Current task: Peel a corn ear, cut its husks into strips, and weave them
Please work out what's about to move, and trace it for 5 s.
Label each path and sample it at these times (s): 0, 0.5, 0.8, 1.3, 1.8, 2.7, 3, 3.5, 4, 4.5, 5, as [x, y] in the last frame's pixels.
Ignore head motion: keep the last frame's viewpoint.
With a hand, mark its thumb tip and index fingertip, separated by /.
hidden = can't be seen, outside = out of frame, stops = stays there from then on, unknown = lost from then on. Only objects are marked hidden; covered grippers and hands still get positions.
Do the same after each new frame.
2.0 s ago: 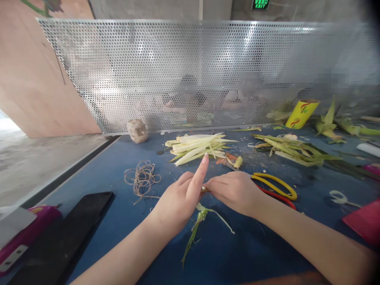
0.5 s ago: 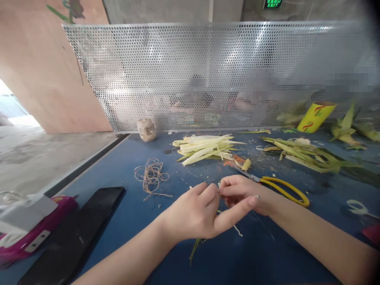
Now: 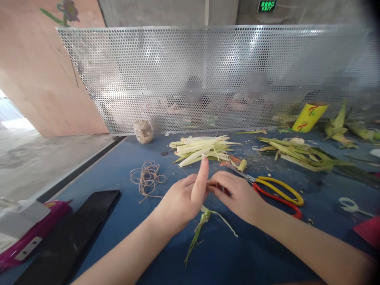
woven corn husk piece: [205, 215] [205, 215] [205, 215] [207, 215] [205, 216] [191, 202] [184, 196] [203, 216] [206, 214] [209, 194] [212, 185]
left hand: [207, 190]/[212, 164] [206, 191]/[210, 162] [207, 190]/[206, 159] [211, 195]/[212, 167] [209, 193]/[214, 167] [227, 225]/[229, 193] [220, 212]/[227, 181] [210, 199]/[204, 154] [204, 191]/[205, 153] [201, 189]/[204, 155] [189, 191]/[206, 183]
right hand: [210, 187]/[207, 189] [213, 189]/[210, 194] [211, 190]/[209, 190] [216, 191]/[218, 197] [211, 195]/[215, 199] [224, 218]/[239, 218] [224, 209]/[234, 216] [212, 198]/[219, 199] [209, 192]/[211, 197] [215, 169]/[219, 177] [222, 173]/[223, 181]

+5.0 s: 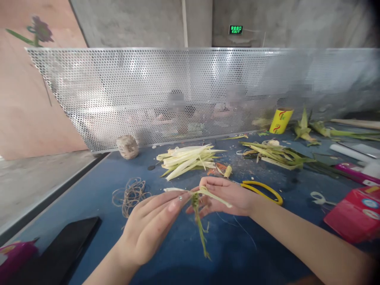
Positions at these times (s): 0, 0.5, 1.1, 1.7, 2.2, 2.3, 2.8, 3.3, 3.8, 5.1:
woven corn husk piece: [195, 200] [199, 196] [196, 201] [196, 205] [196, 205] [196, 205] [194, 205] [193, 207] [194, 203] [200, 207]
left hand: [173, 210]/[188, 200] [184, 201]/[182, 172] [199, 204]/[173, 169] [199, 210]/[178, 169] [197, 211]/[171, 168] [198, 212]/[173, 169] [191, 208]/[164, 167] [197, 203]/[163, 168] [193, 191]/[169, 170] [194, 196]/[174, 168]
right hand: [204, 188]/[206, 195] [205, 183]/[209, 192] [199, 198]/[205, 208] [199, 203]/[199, 204] [198, 203]/[200, 204] [196, 203]/[202, 206] [198, 202]/[196, 205] [204, 201]/[202, 204] [193, 207]/[193, 202] [195, 196]/[202, 208]

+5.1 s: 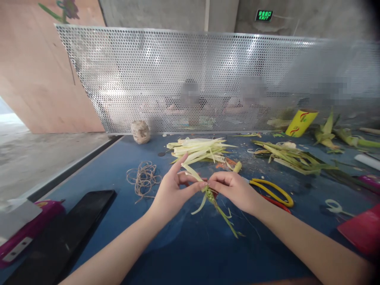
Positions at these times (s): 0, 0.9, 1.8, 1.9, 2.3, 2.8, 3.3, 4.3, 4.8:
woven corn husk piece: [209, 194] [217, 192] [214, 192] [213, 192] [212, 190] [212, 192] [214, 190] [217, 195] [220, 197]
left hand: [206, 182]/[186, 155] [209, 183]/[198, 164] [211, 189]/[192, 154] [211, 191]/[191, 153] [210, 187]/[189, 157] [210, 187]/[185, 149] [212, 190]/[182, 148] [208, 181]/[185, 151] [205, 184]/[188, 169]
right hand: [206, 183]/[211, 195] [210, 179]/[212, 189] [210, 184]/[222, 202] [210, 182]/[223, 202] [208, 188]/[216, 194] [208, 188]/[220, 199] [210, 177]/[221, 197] [214, 184]/[207, 179] [214, 183]/[209, 181]

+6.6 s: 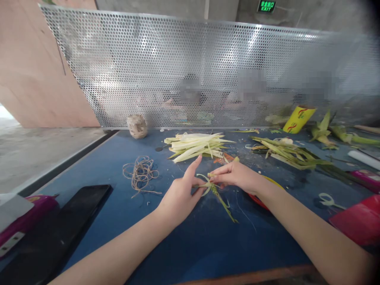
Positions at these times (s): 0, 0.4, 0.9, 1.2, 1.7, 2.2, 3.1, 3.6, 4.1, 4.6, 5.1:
woven corn husk piece: [213, 188] [217, 181] [208, 183] [204, 183] [203, 179] [203, 181] [203, 188] [202, 187] [199, 187] [201, 189] [201, 191]
left hand: [202, 189]/[201, 156] [212, 193]/[200, 155] [213, 187]/[186, 154] [212, 185]/[187, 154] [207, 181]/[182, 151] [204, 185]/[184, 149] [207, 192]/[185, 149] [208, 186]/[183, 149] [206, 177]/[188, 155] [209, 180]/[190, 155] [212, 186]/[194, 160]
right hand: [210, 181]/[207, 182] [211, 173]/[207, 173] [208, 175]/[200, 174] [210, 174]/[201, 174] [213, 175]/[208, 173] [212, 177]/[210, 177] [212, 183]/[215, 191] [211, 182]/[215, 190] [204, 183]/[205, 184] [201, 182]/[208, 191] [202, 188]/[207, 193]

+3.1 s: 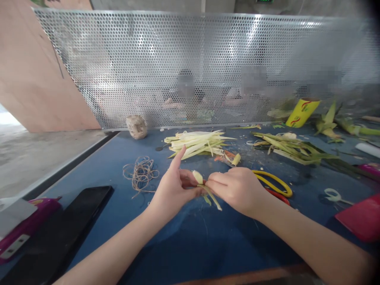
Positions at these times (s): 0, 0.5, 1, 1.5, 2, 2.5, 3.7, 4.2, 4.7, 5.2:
left hand: [207, 191]/[184, 148] [207, 185]/[182, 148] [205, 176]/[187, 154] [208, 179]/[189, 154] [211, 185]/[193, 159] [205, 178]/[189, 155] [208, 182]/[192, 151] [202, 172]/[190, 157] [204, 178]/[193, 156] [205, 177]/[189, 156]
right hand: [212, 182]/[215, 189] [210, 181]/[216, 189] [203, 182]/[205, 182] [201, 181]/[208, 190] [202, 188]/[207, 192] [206, 182]/[206, 186] [204, 183]/[206, 189] [199, 183]/[197, 184] [201, 184]/[203, 194] [202, 184]/[200, 185]

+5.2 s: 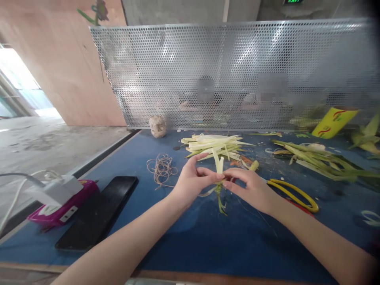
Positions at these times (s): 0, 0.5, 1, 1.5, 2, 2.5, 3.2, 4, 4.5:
woven corn husk piece: [218, 184] [239, 197] [224, 229] [211, 234] [244, 243] [243, 230] [248, 235] [241, 230] [236, 231]
left hand: [227, 176]/[210, 156] [244, 206]/[222, 170] outside/[217, 212] outside/[218, 211] [258, 258]/[220, 211] [257, 246]/[221, 206] [260, 255]/[236, 225] [249, 248]/[222, 215] [259, 254]/[223, 215]
right hand: [223, 182]/[219, 184] [238, 172]/[227, 180] [179, 191]/[174, 190] [164, 154]/[165, 155] [183, 115]/[181, 114] [190, 152]/[190, 155] [179, 176]/[173, 175] [172, 175]/[173, 176] [166, 143]/[172, 143]

